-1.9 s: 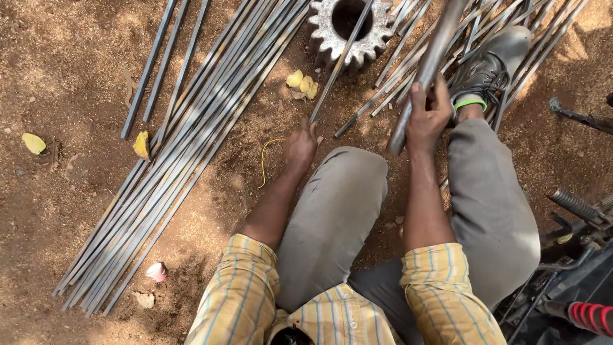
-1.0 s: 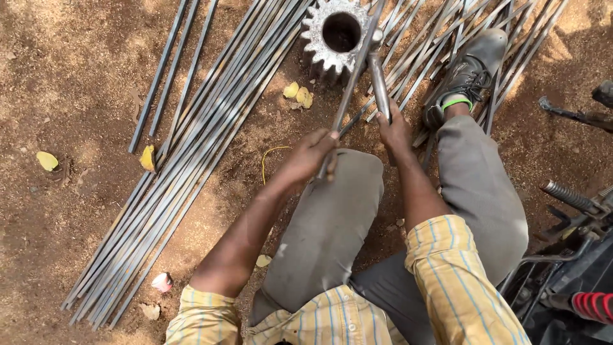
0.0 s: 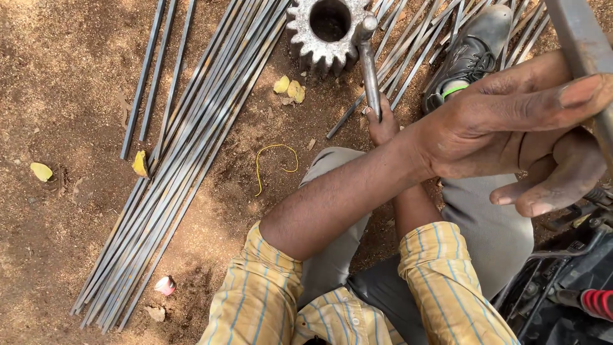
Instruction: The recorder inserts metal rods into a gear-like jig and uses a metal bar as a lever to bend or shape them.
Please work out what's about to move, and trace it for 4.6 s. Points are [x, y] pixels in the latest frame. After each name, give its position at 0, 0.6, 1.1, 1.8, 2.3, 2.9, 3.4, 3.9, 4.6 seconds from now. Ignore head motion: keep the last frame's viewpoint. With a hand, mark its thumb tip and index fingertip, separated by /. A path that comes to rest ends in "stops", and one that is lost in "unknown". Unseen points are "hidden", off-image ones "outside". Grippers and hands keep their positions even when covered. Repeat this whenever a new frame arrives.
hammer: [369, 69] [379, 82] [374, 74] [382, 73] [370, 39] [361, 39] outside [367, 19] [383, 48]
square metal rod: [584, 48] [362, 98] [314, 93] [306, 91] [292, 125] [287, 126] [289, 111] [286, 118] [283, 121]
left hand: [553, 85]/outside [364, 60]/[383, 81] [282, 162]/[283, 175] [267, 162]/[270, 171] [246, 218]/[247, 216] [240, 228]/[243, 232] [237, 233]/[242, 236] [240, 240]/[241, 243] [246, 220]/[251, 227]
right hand: [368, 111]/[380, 92] [375, 112]/[384, 97] [374, 112]/[388, 93] [388, 99]/[376, 109] [377, 72]/[378, 73] [375, 64]/[376, 67] [382, 10]/[379, 8] [372, 40]/[367, 43] [388, 81]/[388, 80]

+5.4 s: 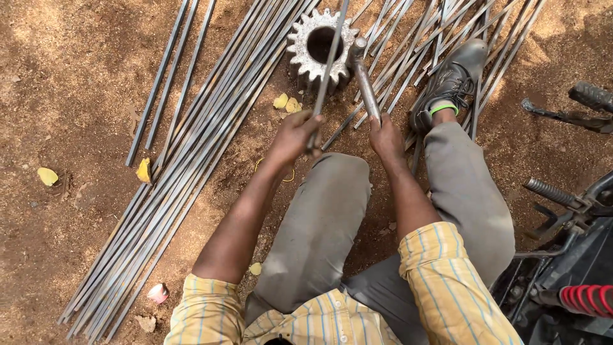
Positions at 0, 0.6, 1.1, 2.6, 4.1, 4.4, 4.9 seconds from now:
hammer: [366, 88] [363, 77] [363, 78] [384, 67] [359, 101] [360, 144] [377, 145]
square metal rod: [329, 67] [530, 15] hidden [293, 122] [163, 79] stops
left hand: [321, 118]/[322, 126] [477, 7]/[522, 4] [478, 9]/[522, 10] [248, 212]/[254, 217] [296, 149]/[293, 141] [283, 139]/[281, 137] [363, 72]/[358, 64]
right hand: [373, 118]/[383, 115] [371, 125]/[377, 122] [373, 127]/[379, 125] [385, 100]/[377, 108] [371, 133]/[370, 134] [364, 158]/[358, 164] [385, 159]/[393, 159]

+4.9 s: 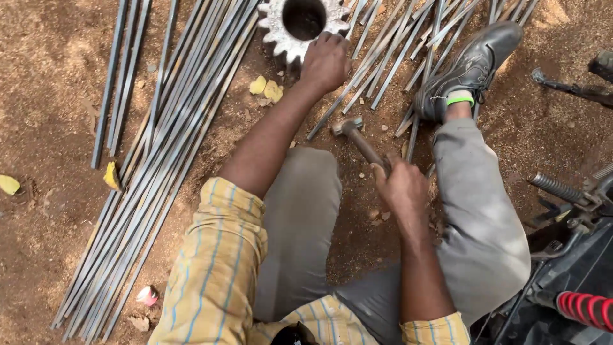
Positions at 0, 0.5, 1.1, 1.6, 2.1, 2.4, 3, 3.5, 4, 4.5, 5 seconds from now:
hammer: [368, 151] [367, 144] [360, 148] [355, 158] [360, 156] [358, 159] [370, 174] [374, 169] [378, 164] [359, 149] [362, 155]
square metal rod: hidden hidden hidden [234, 110] [193, 104] [193, 104] [274, 121] [461, 194] outside outside [300, 103]
square metal rod: [161, 79] [161, 79] [161, 79] [161, 79] [158, 98] [139, 115] [115, 114] stops
left hand: [351, 64]/[345, 52] [347, 51]/[349, 30] [358, 5]/outside [242, 177]/[231, 173] [159, 141]/[141, 139] [134, 150]/[135, 150] [270, 173]/[275, 178] [435, 189]/[476, 145] outside [581, 147]/outside [285, 149]/[288, 157]
right hand: [376, 169]/[385, 167] [361, 169]/[380, 149] [358, 165]/[376, 150] [363, 169]/[378, 154] [382, 162]/[390, 156] [376, 163]/[388, 155] [381, 179]/[396, 167] [378, 175]/[399, 163] [408, 168]/[404, 174] [395, 182]/[396, 174] [371, 186]/[361, 184]

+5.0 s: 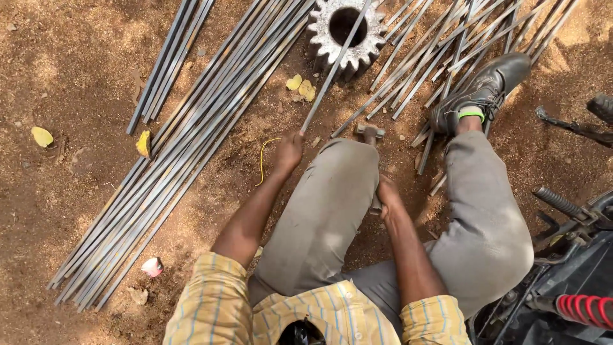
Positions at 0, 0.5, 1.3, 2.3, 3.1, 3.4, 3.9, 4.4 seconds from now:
hammer: [371, 146] [475, 54] [369, 99] [370, 93] [405, 63] [467, 36] [380, 77] [369, 67]
square metal rod: [335, 67] [334, 69] [366, 79] [541, 58] [299, 109] [292, 125] [287, 115] [373, 126]
left hand: [301, 132]/[302, 143] [311, 130]/[313, 138] [354, 131]/[355, 146] [496, 46]/[543, 45] [242, 235]/[240, 229] [230, 257]/[226, 254] [233, 237]/[231, 231] [364, 136]/[403, 95]
right hand: [376, 174]/[366, 173] [437, 105]/[422, 83] [369, 135]/[368, 141] [375, 140]/[373, 143] [403, 101]/[387, 118] [435, 78]/[413, 69] [386, 106]/[382, 126] [379, 111]/[375, 129]

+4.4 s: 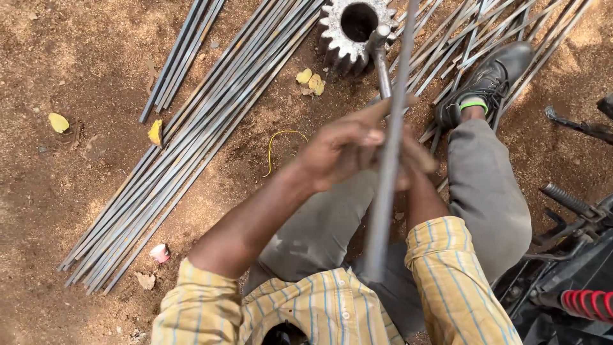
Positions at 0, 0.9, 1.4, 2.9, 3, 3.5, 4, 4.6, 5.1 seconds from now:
hammer: [382, 69] [380, 78] [382, 76] [381, 79] [381, 80] [381, 77] [380, 79] [379, 87] [423, 49]
square metal rod: [395, 129] [554, 86] [306, 109] [312, 119] [339, 124] [565, 106] [572, 91] [321, 123] [294, 130]
left hand: [380, 139]/[421, 98] [519, 82]/[570, 89] [298, 132]/[300, 145] [303, 155]/[303, 144] [336, 146]/[341, 125] [528, 128]/[560, 97] [537, 106]/[574, 108] [298, 150]/[306, 172] [226, 260]/[224, 275]
right hand: [391, 113]/[386, 131] [385, 115]/[383, 132] [396, 114]/[384, 132] [384, 117]/[389, 137] [385, 117]/[389, 136] [380, 119]/[381, 141] [380, 119]/[380, 141] [374, 124]/[376, 139] [415, 91]/[397, 107]

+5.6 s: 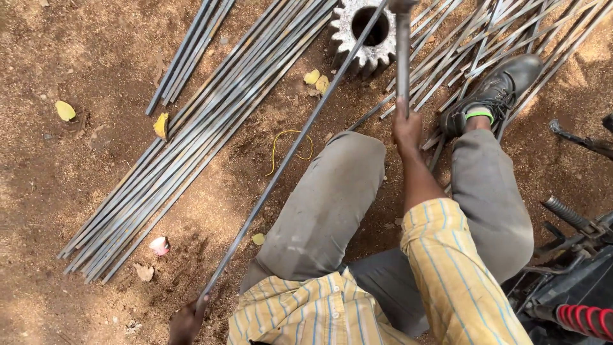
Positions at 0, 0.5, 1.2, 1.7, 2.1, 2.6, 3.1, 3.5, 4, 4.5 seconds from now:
hammer: [402, 58] [389, 78] [391, 82] [392, 82] [396, 86] [396, 87] [486, 58] [421, 77] [397, 103] [394, 103]
square metal rod: [295, 146] [322, 92] outside outside outside [362, 103] [364, 61] [365, 56] [360, 54] [315, 31]
left hand: [204, 294]/[202, 312] [271, 182]/[270, 191] [574, 126]/outside [596, 118]/outside [573, 94]/outside [340, 139]/[340, 162] [331, 117]/[326, 126] [334, 105]/[330, 118] [342, 115]/[344, 132] [302, 96]/[307, 110]
right hand: [400, 100]/[395, 116] [395, 118]/[395, 137] [392, 123]/[391, 144] [394, 125]/[390, 144] [397, 128]/[405, 147] [405, 123]/[395, 145] [455, 116]/[431, 118] [410, 126]/[402, 137] [396, 144]/[392, 161] [393, 141]/[389, 160]

